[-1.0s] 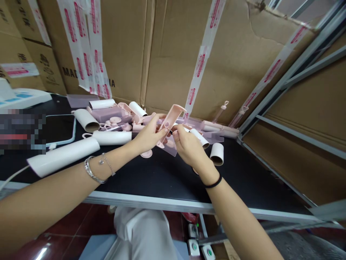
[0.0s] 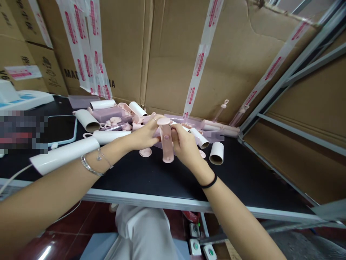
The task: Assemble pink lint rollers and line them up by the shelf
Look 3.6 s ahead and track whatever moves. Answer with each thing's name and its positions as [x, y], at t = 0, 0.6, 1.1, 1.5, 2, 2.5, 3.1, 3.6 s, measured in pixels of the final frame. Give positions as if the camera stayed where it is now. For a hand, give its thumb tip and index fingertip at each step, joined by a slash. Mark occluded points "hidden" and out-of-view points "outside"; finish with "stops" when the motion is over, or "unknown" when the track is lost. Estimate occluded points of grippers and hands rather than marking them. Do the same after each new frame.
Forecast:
pink roller frame: [167, 140] [156, 124] [158, 126] [158, 128] [159, 130] [159, 132] [170, 132] [167, 133]
thin metal tool: [168, 128] [162, 129] [162, 131] [162, 132] [163, 134] [163, 136] hidden hidden
left hand: [163, 138]/[172, 127] [159, 125]/[158, 125] [157, 126]/[159, 126] [158, 129]/[159, 128] [156, 130]/[159, 129] [154, 132]/[154, 133] [150, 123]/[149, 112] [161, 123]/[161, 121]
right hand: [171, 132]/[166, 128] [168, 134]/[165, 135] [168, 136]/[168, 140] [168, 138]/[167, 139] [170, 140]/[168, 136] [172, 142]/[167, 142] [179, 137]/[175, 134] [176, 136]/[171, 129]

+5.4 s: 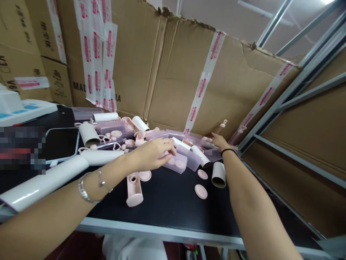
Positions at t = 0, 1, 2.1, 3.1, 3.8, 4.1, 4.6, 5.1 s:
second pink roller frame: hidden [180, 140] [185, 148] [174, 133] [173, 140] [175, 137] hidden hidden
white lint roll: hidden [168, 142] [177, 154] [176, 144] [161, 144] [163, 137] [167, 151] [163, 153]
translucent handle with heart loop: [220, 129] [206, 134] [209, 130] [165, 107] [196, 136] [188, 141] hidden hidden
translucent purple roller cover: hidden [167, 145] [147, 123] [129, 134] stops
left hand: [172, 159]/[176, 159] [179, 142]/[173, 132] [153, 133]/[151, 122] unknown
right hand: [214, 137]/[212, 133] [195, 134]/[193, 128] [195, 139]/[190, 134] [181, 141]/[183, 142] [188, 140]/[184, 151] [183, 154]/[184, 141] [171, 159]/[173, 153] [169, 161]/[169, 158]

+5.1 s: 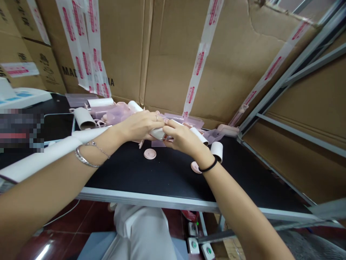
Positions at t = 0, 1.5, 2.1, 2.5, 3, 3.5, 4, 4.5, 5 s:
second pink roller frame: hidden [165, 123] [165, 121] [165, 120] [156, 127] [156, 130] [158, 129] [151, 127] [156, 129]
white lint roll: [157, 133] [154, 122] [156, 124] [155, 124] [146, 111] [148, 113] [148, 115] [133, 101] [147, 109]
thin metal tool: hidden hidden [165, 127] [171, 124] hidden hidden hidden [162, 128] hidden
left hand: [158, 135]/[162, 130] [161, 128]/[160, 114] [163, 128]/[161, 117] [164, 126]/[160, 113] [149, 105]/[151, 106] [153, 107]/[155, 112] [152, 109]/[155, 113] [139, 94]/[139, 98] [153, 104]/[148, 107]
right hand: [164, 140]/[163, 137] [169, 126]/[170, 126] [168, 130]/[166, 131] [175, 125]/[173, 128] [165, 132]/[157, 125] [166, 133]/[159, 127] [166, 133]/[158, 127] [166, 134]/[159, 128] [164, 132]/[159, 129]

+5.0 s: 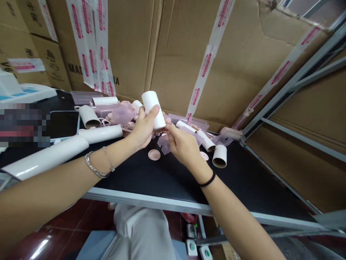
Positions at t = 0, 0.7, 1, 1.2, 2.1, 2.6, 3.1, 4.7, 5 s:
second pink roller frame: [161, 130] [163, 132] [163, 133] [163, 134] [161, 128] [189, 109] [161, 123] hidden [165, 129]
white lint roll: [154, 110] [155, 115] [155, 114] [155, 117] [133, 114] hidden hidden hidden hidden
thin metal tool: hidden hidden hidden hidden hidden [214, 123] hidden [168, 130] [168, 131]
left hand: [160, 104]/[154, 108] [160, 108]/[156, 111] [161, 110]/[156, 112] [161, 113]/[156, 115] [158, 130]/[159, 123] [169, 124]/[162, 99] [169, 128]/[161, 128] unknown
right hand: [169, 133]/[164, 130] [172, 134]/[165, 132] [172, 136]/[165, 134] [174, 138]/[167, 137] [171, 134]/[173, 125] [208, 120]/[202, 120] [185, 125]/[185, 120] [172, 134]/[168, 135] [174, 131]/[171, 133]

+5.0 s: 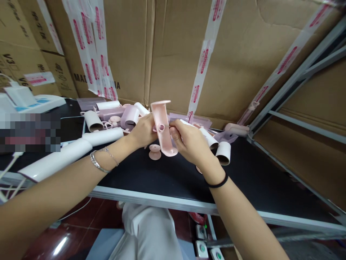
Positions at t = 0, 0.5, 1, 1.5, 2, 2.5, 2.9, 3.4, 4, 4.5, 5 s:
left hand: [167, 128]/[166, 125] [166, 126]/[165, 124] [166, 124]/[166, 120] [165, 125]/[166, 120] [159, 126]/[159, 125] [162, 124]/[157, 125] [164, 125]/[157, 125] [157, 127]/[155, 130] [159, 125]/[157, 127] unknown
right hand: [171, 129]/[169, 131] [171, 135]/[169, 134] [170, 137]/[165, 133] [171, 137]/[166, 134] [169, 140]/[164, 131] [169, 136]/[164, 128] [170, 135]/[165, 132] [171, 140]/[167, 137] [170, 136]/[168, 137] stops

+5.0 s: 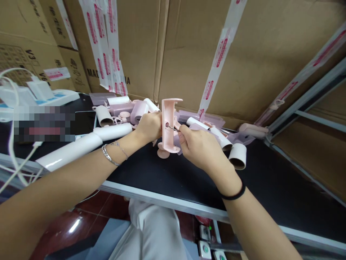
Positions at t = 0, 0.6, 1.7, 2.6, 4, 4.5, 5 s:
second pink roller frame: hidden [168, 125] [171, 129] [171, 128] [172, 128] [172, 131] [178, 128]
right hand: [183, 135]/[181, 136] [183, 136]/[180, 136] [181, 138]/[175, 128] [182, 137]/[176, 125] [184, 137]/[179, 135] [181, 137]/[177, 134] [187, 135]/[184, 131]

